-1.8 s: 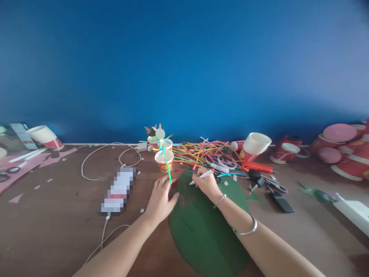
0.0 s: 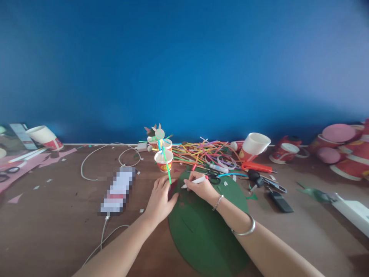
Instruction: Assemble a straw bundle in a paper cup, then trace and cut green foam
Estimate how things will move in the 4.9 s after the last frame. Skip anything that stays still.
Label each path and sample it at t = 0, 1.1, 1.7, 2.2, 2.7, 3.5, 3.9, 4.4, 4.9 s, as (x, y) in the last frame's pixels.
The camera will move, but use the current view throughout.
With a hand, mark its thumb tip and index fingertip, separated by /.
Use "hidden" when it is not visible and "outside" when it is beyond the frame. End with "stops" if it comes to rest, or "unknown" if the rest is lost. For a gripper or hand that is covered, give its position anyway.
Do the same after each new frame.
white marker with red end: (195, 182) (198, 178) (201, 174) (199, 177) (198, 180) (195, 181) (195, 182) (197, 180) (203, 176)
right hand: (185, 181)/(191, 186) (188, 176)/(194, 181) (192, 171)/(197, 177) (193, 174)/(196, 179) (189, 177)/(194, 182) (186, 181)/(191, 185) (186, 181)/(191, 185) (188, 179)/(193, 183) (197, 174)/(201, 179)

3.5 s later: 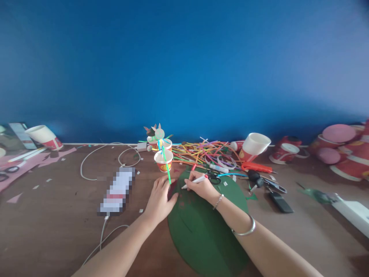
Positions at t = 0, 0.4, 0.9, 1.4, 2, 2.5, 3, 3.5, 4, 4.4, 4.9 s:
white marker with red end: (195, 182) (195, 182) (197, 180) (202, 176) (200, 177) stops
right hand: (186, 181)/(191, 185) (186, 181)/(191, 185) (188, 179)/(193, 183) (196, 174)/(201, 179) (194, 176)/(199, 181) (194, 177)/(198, 181) (194, 178)/(198, 180) (191, 175)/(197, 179) stops

